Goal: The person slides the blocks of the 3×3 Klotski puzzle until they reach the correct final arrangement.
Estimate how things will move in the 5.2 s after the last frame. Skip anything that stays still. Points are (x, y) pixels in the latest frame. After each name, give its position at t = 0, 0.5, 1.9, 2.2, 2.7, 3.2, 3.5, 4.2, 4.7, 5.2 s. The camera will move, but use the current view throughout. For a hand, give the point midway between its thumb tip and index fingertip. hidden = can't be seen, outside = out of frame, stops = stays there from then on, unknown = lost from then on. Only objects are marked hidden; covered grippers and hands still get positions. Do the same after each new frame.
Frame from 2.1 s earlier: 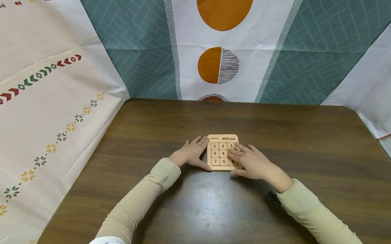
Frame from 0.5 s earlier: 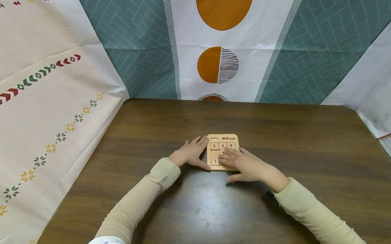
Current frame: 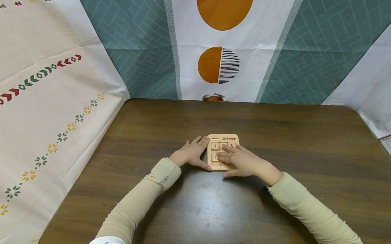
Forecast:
wooden number 4 tile: hidden hidden (232, 154) (232, 154) (224, 153) (224, 153) (224, 153) (224, 154) (224, 161) (224, 161)
wooden number 5 tile: hidden hidden (225, 161) (225, 161) (225, 161) (225, 161) (225, 161) (229, 161) (233, 161) (233, 161)
wooden number 8 tile: (233, 162) (233, 162) (233, 162) (233, 162) (233, 158) (233, 154) (232, 153) (232, 153) (232, 153) (224, 153)
right hand: (218, 167) (220, 166) (225, 171) (228, 165) (225, 166) (230, 162) (224, 169) (224, 166) (228, 166) (223, 165)

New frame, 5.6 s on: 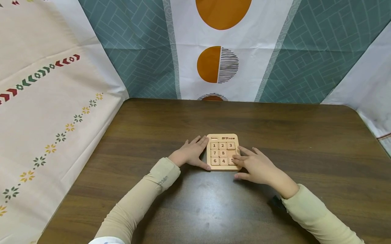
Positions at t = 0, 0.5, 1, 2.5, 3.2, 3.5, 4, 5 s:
wooden number 6 tile: (215, 161) (215, 161) (215, 161) (215, 161) (215, 161) (215, 161) (215, 161) (224, 161)
wooden number 7 tile: (214, 153) (214, 153) (214, 153) (214, 153) (223, 153) (223, 153) (216, 153) (215, 153)
wooden number 8 tile: (223, 153) (223, 153) (223, 153) (230, 153) hidden hidden hidden (232, 153)
right hand: (232, 168) (229, 162) (223, 170) (228, 164) (224, 165) (224, 166) (216, 166) (224, 172)

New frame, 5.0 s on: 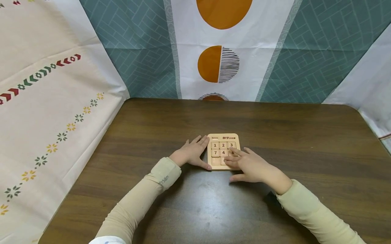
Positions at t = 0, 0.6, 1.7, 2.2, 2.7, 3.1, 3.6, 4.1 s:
wooden number 7 tile: (216, 152) (216, 161) stops
right hand: (224, 171) (215, 173) (227, 161) (232, 163) (231, 164) (227, 170) unknown

